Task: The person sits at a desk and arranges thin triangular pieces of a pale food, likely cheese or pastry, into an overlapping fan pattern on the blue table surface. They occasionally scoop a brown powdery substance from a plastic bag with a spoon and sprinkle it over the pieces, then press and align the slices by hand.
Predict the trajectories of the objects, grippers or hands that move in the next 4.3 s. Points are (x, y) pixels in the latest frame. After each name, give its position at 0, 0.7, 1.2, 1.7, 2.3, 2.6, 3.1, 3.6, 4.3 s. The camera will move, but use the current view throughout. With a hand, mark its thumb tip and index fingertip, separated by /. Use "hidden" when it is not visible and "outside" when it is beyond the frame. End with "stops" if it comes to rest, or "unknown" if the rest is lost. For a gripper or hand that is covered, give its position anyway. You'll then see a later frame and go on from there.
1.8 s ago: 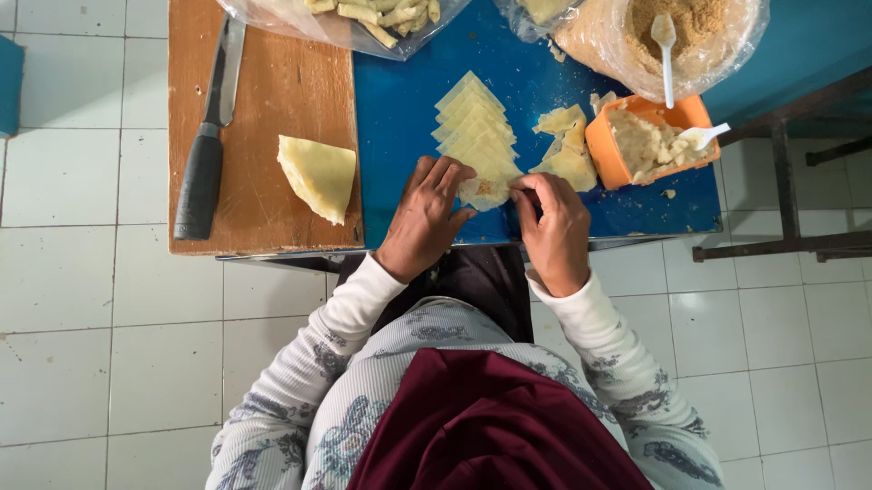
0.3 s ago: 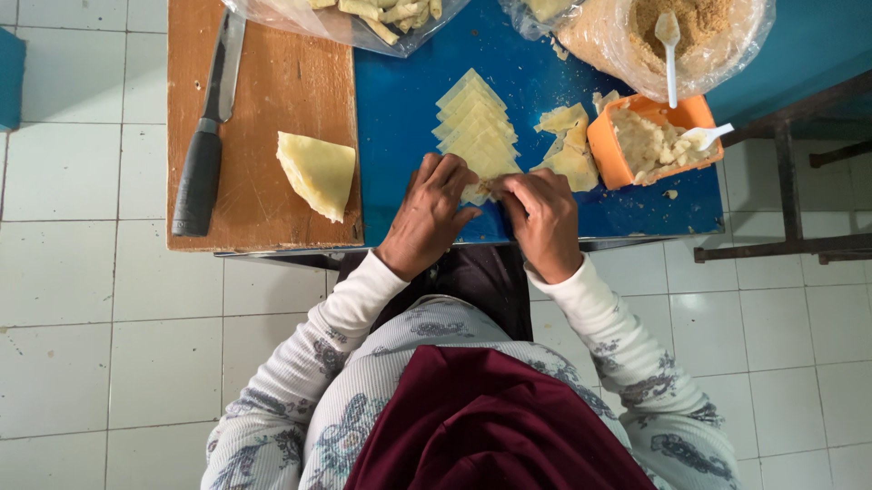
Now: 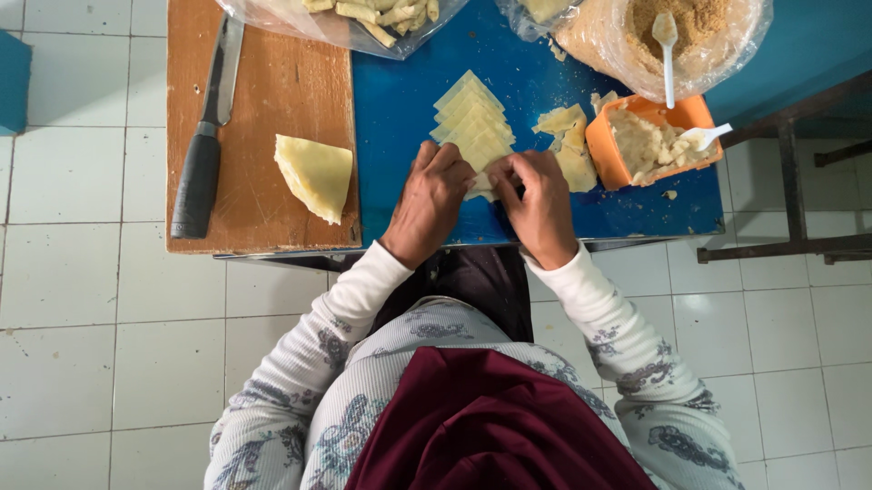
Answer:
thin pale pastry wrapper: (481, 182) (477, 186) (479, 189) (478, 187) (479, 185) (478, 151) (489, 126) hidden hidden
left hand: (468, 182)/(468, 179) (474, 188)/(472, 180) (475, 190)/(477, 173) (479, 185)/(474, 169) (471, 194)/(469, 168) (488, 230)/(486, 179) (496, 240)/(505, 191) (493, 241)/(510, 194) (456, 190)/(439, 173)
right hand: (494, 175)/(496, 172) (488, 186)/(492, 180) (487, 181)/(490, 175) (485, 182)/(487, 172) (508, 186)/(488, 164) (517, 163)/(484, 124) (490, 126)/(489, 77) (673, 16)/(670, 4) (695, 94)/(689, 80)

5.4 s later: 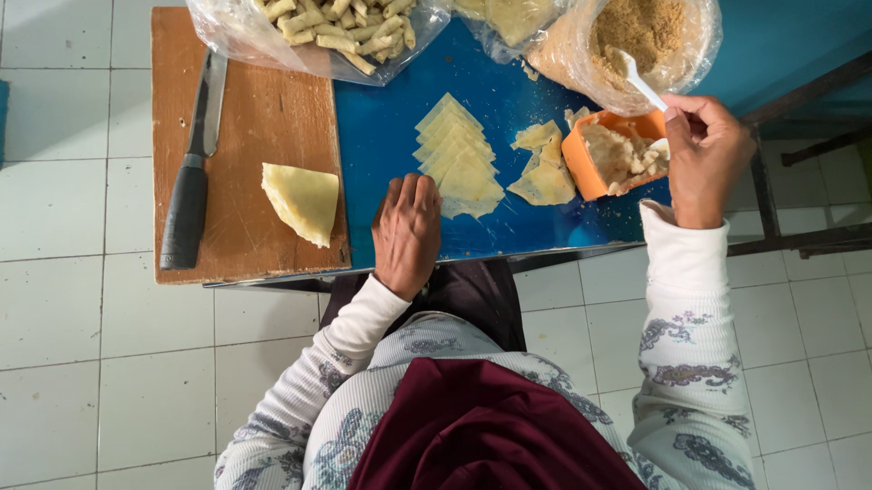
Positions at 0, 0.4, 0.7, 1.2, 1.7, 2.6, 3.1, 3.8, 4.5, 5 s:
translucent white plastic spoon: (635, 79) (638, 79) (641, 79) (594, 117) (494, 191) (534, 160) (642, 52) stops
left hand: (434, 197)/(427, 200) (433, 198)/(432, 187) (433, 203)/(433, 182) (438, 202)/(433, 176) (445, 198)/(438, 163) (452, 197)/(448, 163) (466, 215)/(444, 161) (467, 222)/(462, 184) (451, 197)/(455, 195) (453, 190)/(452, 190)
right hand: (670, 112)/(666, 96) (674, 110)/(672, 97) (678, 114)/(674, 97) (639, 150)/(633, 136) (540, 201)/(534, 192) (586, 181)/(585, 172) (624, 124)/(613, 102) (497, 194)/(486, 175) (482, 182)/(486, 177) (476, 198)/(473, 185)

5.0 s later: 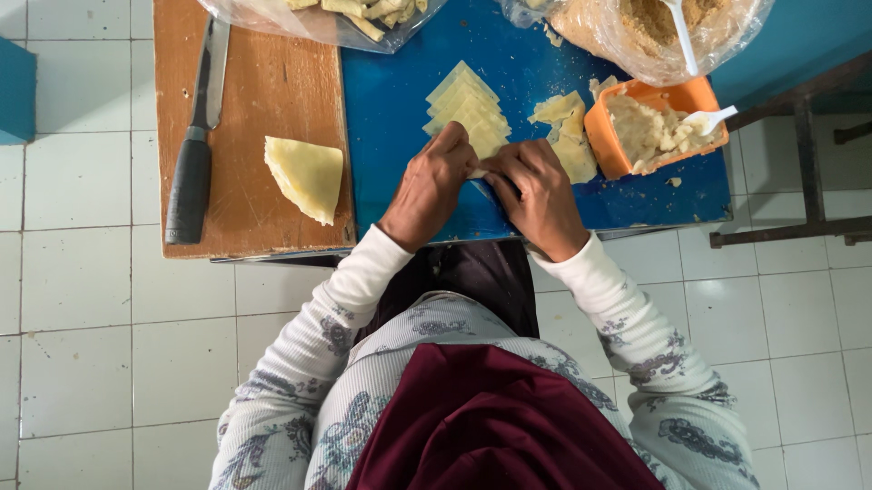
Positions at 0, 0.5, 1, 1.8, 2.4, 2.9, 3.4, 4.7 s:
translucent white plastic spoon: (680, 24) (680, 24) (680, 24) (680, 24) (680, 24) (680, 24) (680, 24) (687, 42)
thin pale pastry wrapper: (478, 170) (478, 164) (480, 164) (479, 162) (486, 133) (492, 100) hidden hidden
left hand: (467, 166)/(466, 166) (473, 162)/(469, 154) (470, 152)/(467, 152) (478, 161)/(471, 149) (491, 210)/(486, 160) (500, 212)/(496, 162) (507, 213)/(508, 166) (451, 165)/(438, 151)
right hand: (491, 175)/(488, 162) (490, 166)/(493, 158) (485, 172)/(490, 152) (504, 170)/(488, 143) (513, 132)/(479, 81) (498, 107)/(501, 48) unknown

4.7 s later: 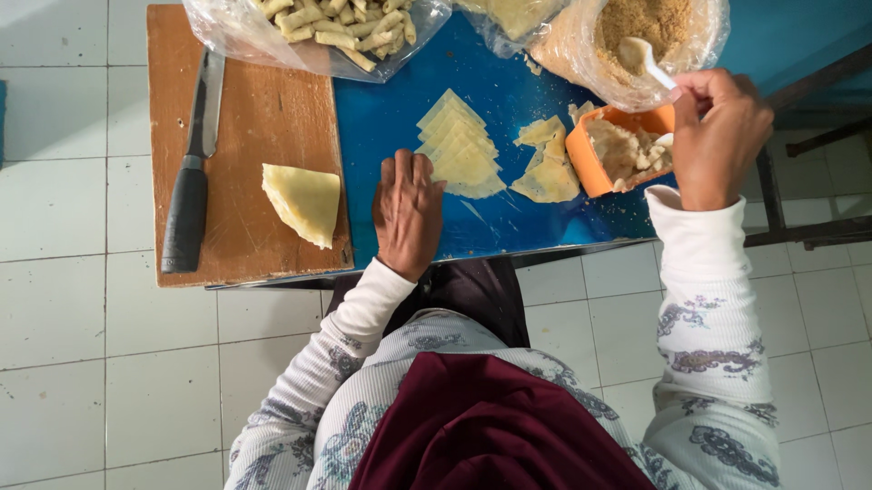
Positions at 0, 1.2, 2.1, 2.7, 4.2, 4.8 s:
translucent white plastic spoon: (654, 69) (639, 73) (490, 172) (491, 178) (637, 67) (637, 67)
left hand: (439, 186)/(426, 173) (431, 187)/(441, 171) (438, 170)/(435, 153) (441, 170)/(438, 153) (461, 200)/(460, 158) (467, 202)/(463, 166)
right hand: (681, 93)/(682, 87) (671, 86)/(669, 77) (526, 174)/(521, 170) (531, 184)/(533, 183) (500, 184)/(506, 172) (488, 185)/(487, 177)

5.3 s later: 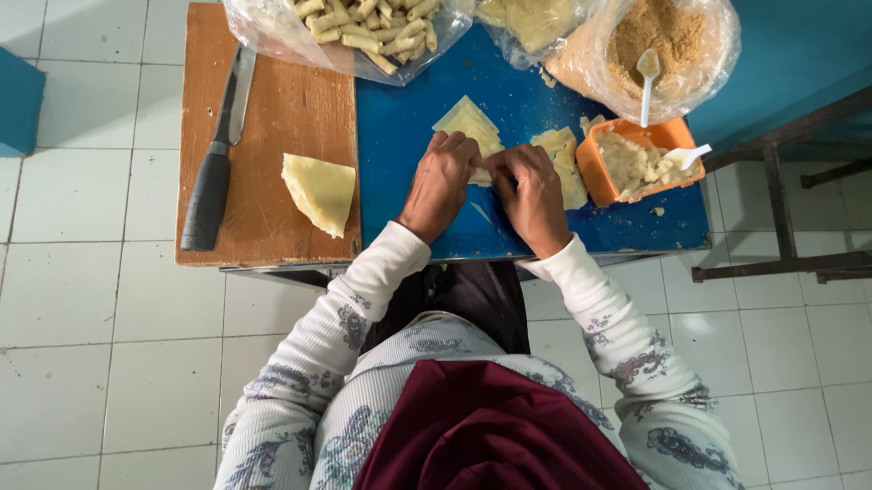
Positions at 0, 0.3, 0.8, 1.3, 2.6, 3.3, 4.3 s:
translucent white plastic spoon: (647, 84) (647, 84) (647, 84) (647, 84) (647, 84) (684, 44) (685, 69)
left hand: (471, 167)/(469, 165) (477, 185)/(472, 173) (473, 163)/(470, 164) (470, 197)/(477, 170) (487, 223)/(493, 184) (480, 222)/(488, 184) (477, 221)/(484, 185)
right hand: (495, 170)/(492, 163) (488, 183)/(489, 173) (494, 172)/(492, 164) (505, 172)/(487, 140) (649, 117)/(679, 93) (708, 68)/(705, 65) (711, 96)/(704, 95)

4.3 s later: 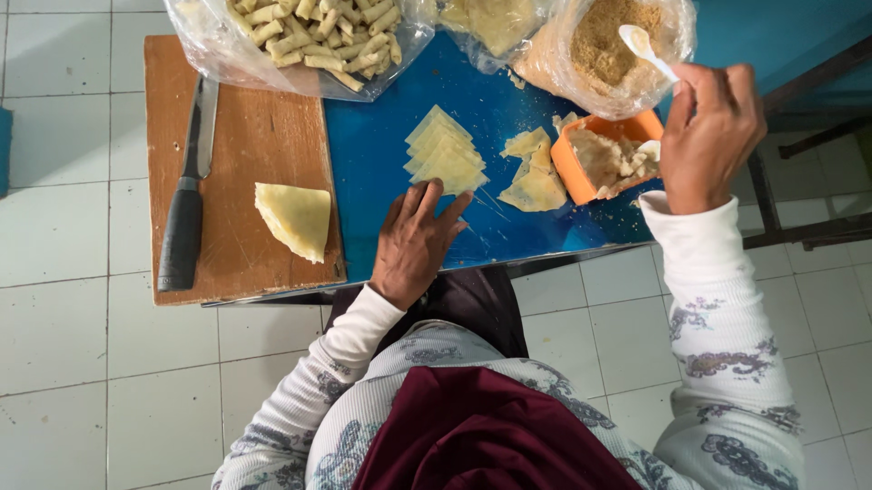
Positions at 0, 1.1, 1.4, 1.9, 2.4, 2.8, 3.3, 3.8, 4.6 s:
translucent white plastic spoon: (653, 59) (485, 166) (475, 174) (522, 157) (647, 61) stops
left hand: (462, 227)/(466, 190) (434, 190)/(415, 180) (429, 188)/(418, 180) (426, 180)/(424, 180) (425, 194)/(432, 179) (425, 189)/(425, 186) (425, 185)/(423, 188) (439, 179)/(436, 180) (455, 202)/(447, 170)
right hand: (681, 82)/(674, 83) (526, 172)/(519, 163) (515, 176)/(511, 170) (569, 165)/(564, 161) (589, 107)/(579, 100) (487, 177)/(495, 171) (456, 169)/(431, 160) (490, 158)/(467, 147) (480, 183)/(475, 166)

